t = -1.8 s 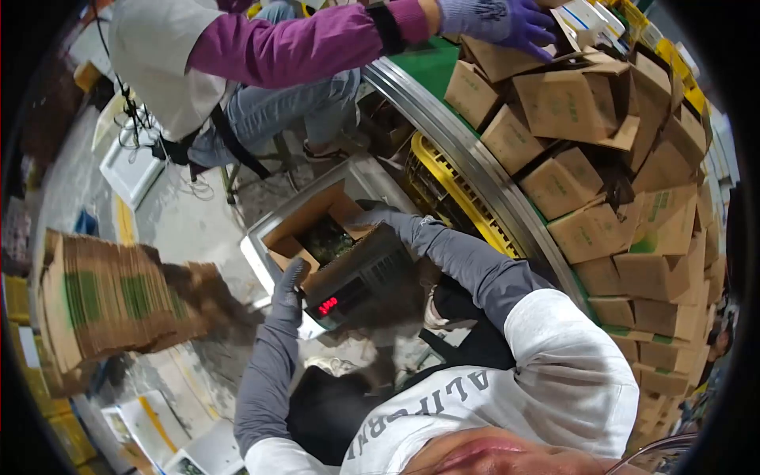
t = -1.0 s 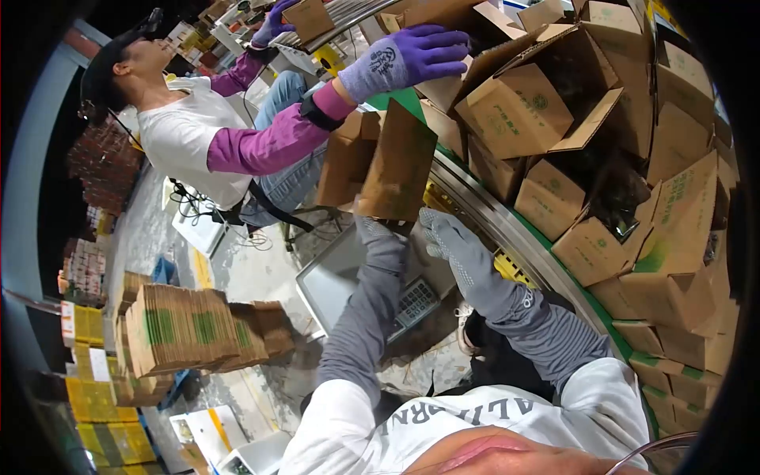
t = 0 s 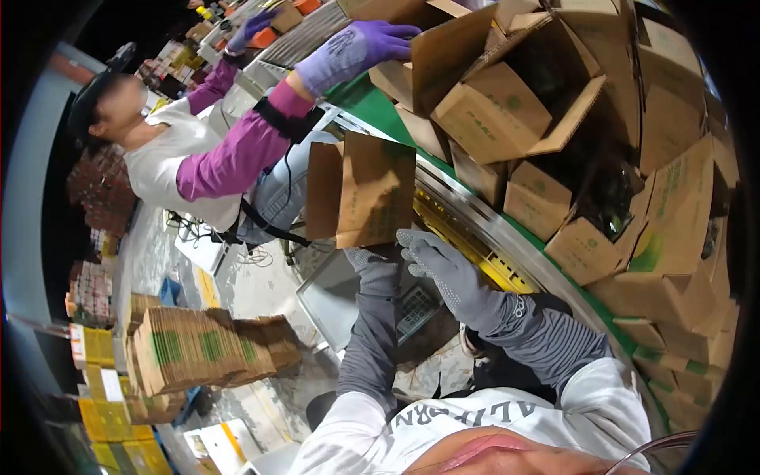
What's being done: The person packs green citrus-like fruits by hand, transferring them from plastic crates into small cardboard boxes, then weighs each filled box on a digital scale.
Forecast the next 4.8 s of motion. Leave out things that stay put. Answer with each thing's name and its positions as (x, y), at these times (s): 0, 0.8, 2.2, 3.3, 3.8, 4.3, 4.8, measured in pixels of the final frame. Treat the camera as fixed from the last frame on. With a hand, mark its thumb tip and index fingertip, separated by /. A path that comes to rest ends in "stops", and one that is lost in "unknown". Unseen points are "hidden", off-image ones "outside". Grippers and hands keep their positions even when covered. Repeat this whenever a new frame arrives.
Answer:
open cardboard box of green fruit: (362, 192) (324, 107) hidden hidden hidden hidden hidden
bundle of flattened cardboard boxes: (160, 350) (160, 350) (160, 350) (189, 386) (239, 433) (277, 407) (299, 391)
white plastic strap: hidden hidden hidden hidden (253, 419) (285, 407) hidden
left hand: (357, 200)/(367, 175) (310, 140)/(322, 123) (370, 269)/(372, 255) (158, 404)/(154, 405) (251, 467)/(242, 465) (275, 440)/(272, 436) (333, 394)/(307, 394)
right hand: (421, 245)/(404, 238) (417, 246)/(401, 244) (420, 256)/(401, 245) (209, 348)/(188, 334) (293, 415)/(286, 391) (306, 400)/(302, 382) (421, 311)/(425, 306)

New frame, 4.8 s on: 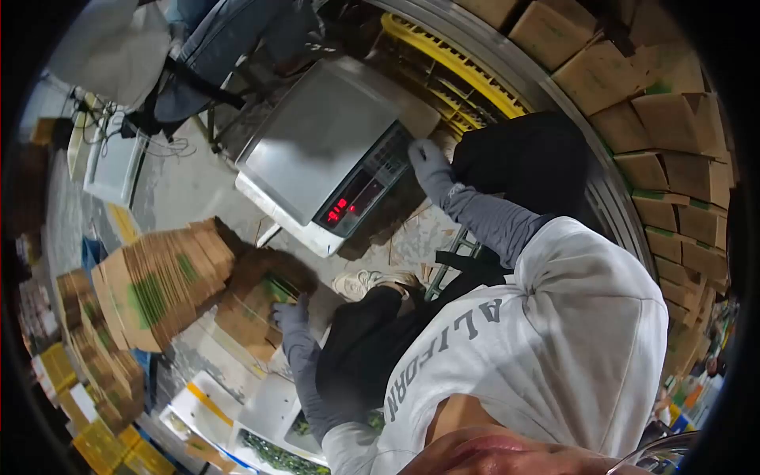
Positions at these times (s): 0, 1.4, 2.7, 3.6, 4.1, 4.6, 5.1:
left hand: (304, 294)/(270, 305) (311, 301)/(278, 308) (316, 297)/(280, 305) (287, 311)/(290, 309) (270, 316)/(261, 325) (266, 311)/(254, 321) (266, 311)/(252, 321)
right hand: (405, 154)/(408, 149) (402, 118)/(403, 118) (415, 135)/(431, 130) (311, 311)/(317, 321) (267, 303)/(278, 299) (258, 293)/(265, 292) (248, 297)/(257, 289)

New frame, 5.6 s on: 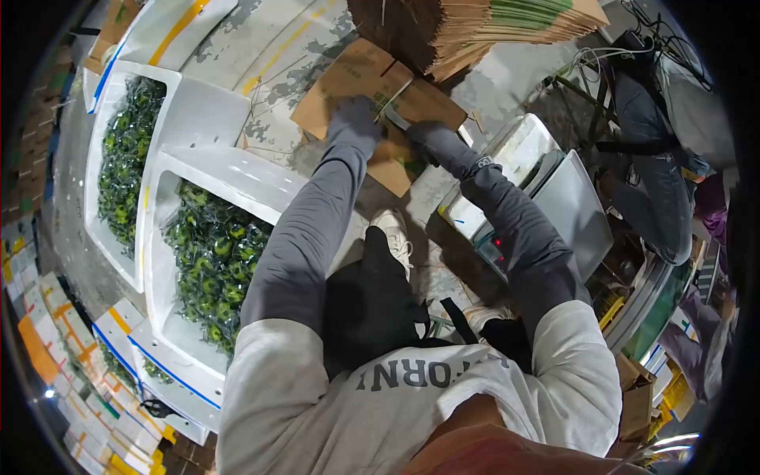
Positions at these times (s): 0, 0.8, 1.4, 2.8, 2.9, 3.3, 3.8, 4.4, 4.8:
white plastic strap: (388, 103) (394, 98) (397, 97) outside outside (623, 409) (634, 396) (535, 457) (549, 421)
small knife: (399, 120) (439, 128) (466, 135) (583, 239) (616, 296) hidden hidden hidden hidden
left hand: (381, 129)/(365, 105) (381, 115)/(372, 110) (377, 118)/(373, 112) (116, 444)/(121, 434) (286, 417)/(305, 384) (607, 397)/(614, 392) (633, 386)/(635, 380) (510, 427)/(526, 399) (587, 390)/(582, 384)
right hand: (409, 136)/(411, 143) (411, 113)/(411, 110) (407, 125)/(411, 119) (569, 263)/(569, 256) (596, 301)/(593, 297) (550, 295)/(547, 293) (594, 415)/(605, 389) (532, 445)/(539, 429) (551, 415)/(551, 404)

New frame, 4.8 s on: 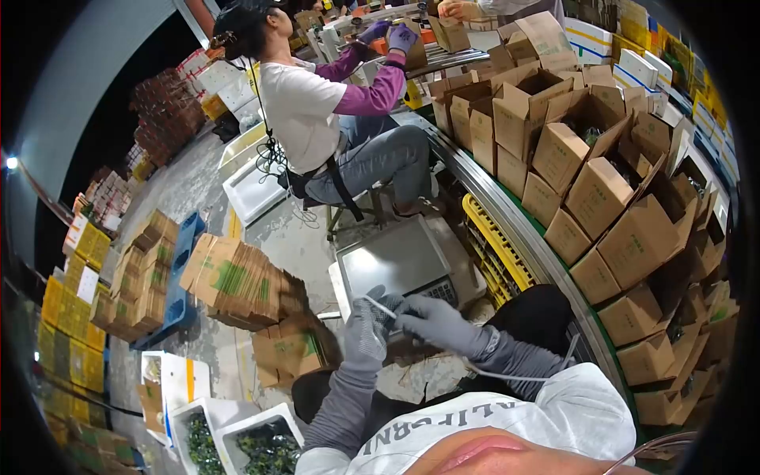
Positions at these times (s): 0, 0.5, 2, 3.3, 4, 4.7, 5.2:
white plastic strap: (410, 327) (414, 339) (418, 314) (403, 333) (391, 314) (390, 316) (383, 319)
left hand: (348, 298)/(372, 295) (413, 368)/(414, 356) (427, 330)/(425, 326) (405, 343)/(399, 339) (392, 331)/(386, 328) (380, 332)/(371, 325) (374, 333)/(369, 331)
right hand: (403, 324)/(401, 322) (420, 322)/(417, 315) (438, 293)/(434, 284) (409, 318)/(410, 320) (408, 311)/(405, 306) (403, 346)/(397, 341) (402, 338)/(399, 333)

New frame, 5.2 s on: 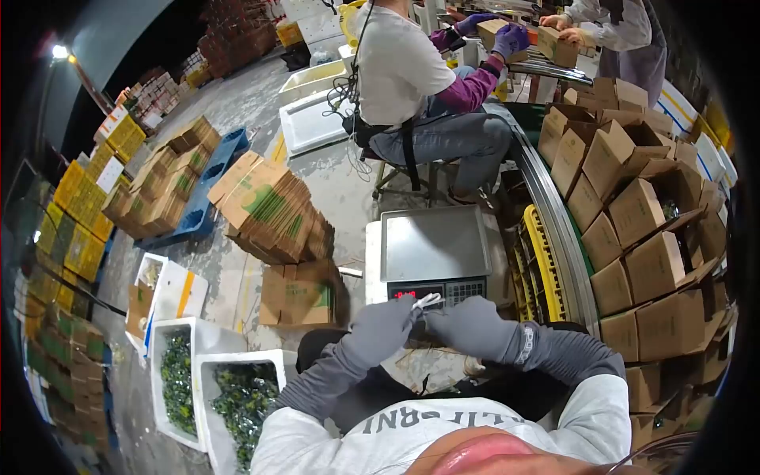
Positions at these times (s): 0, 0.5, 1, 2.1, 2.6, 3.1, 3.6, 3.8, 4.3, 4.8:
white plastic strap: (426, 303) (425, 299) (417, 269) (345, 248) (353, 249) (351, 247) hidden hidden hidden (295, 261)
left hand: (412, 315)/(407, 310) (421, 310)/(418, 307) (412, 269)/(418, 266) (337, 252)/(350, 242) (347, 257)/(358, 246) (349, 258)/(357, 249) (361, 261)/(366, 249) (370, 268)/(373, 257) (367, 268)/(373, 265) (303, 272)/(318, 270)
right hand: (440, 330)/(436, 323) (440, 305)/(443, 303) (436, 306)/(437, 301) (364, 267)/(366, 259) (369, 260)/(359, 251) (367, 264)/(368, 260) (365, 257)/(365, 233) (375, 258)/(364, 243) (392, 213)/(395, 206) (323, 286)/(322, 266)

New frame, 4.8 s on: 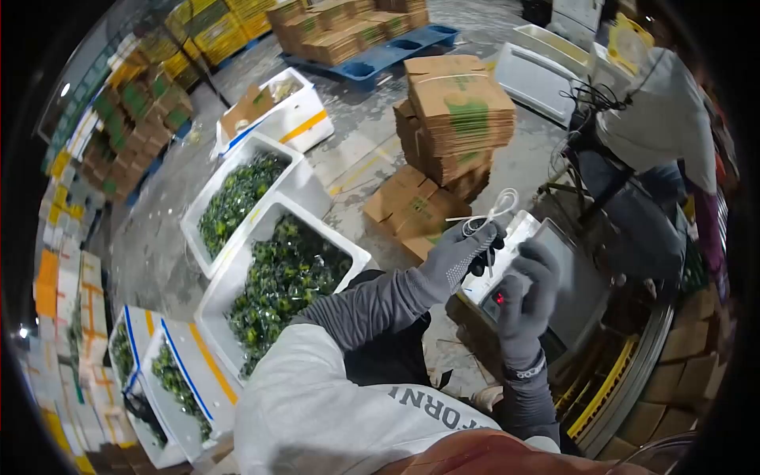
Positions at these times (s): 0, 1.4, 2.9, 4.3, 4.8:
single folding cardboard box: hidden (374, 197) (380, 222) (559, 290) (569, 284)
left hand: (491, 233)/(501, 241) (316, 239)/(316, 230) (356, 201)/(361, 186) (573, 234)/(579, 204) (560, 243)/(561, 235)
right hand: (507, 273)/(525, 254) (473, 293)/(486, 273) (387, 273)/(399, 245) (579, 278)/(585, 262) (603, 268)/(617, 253)

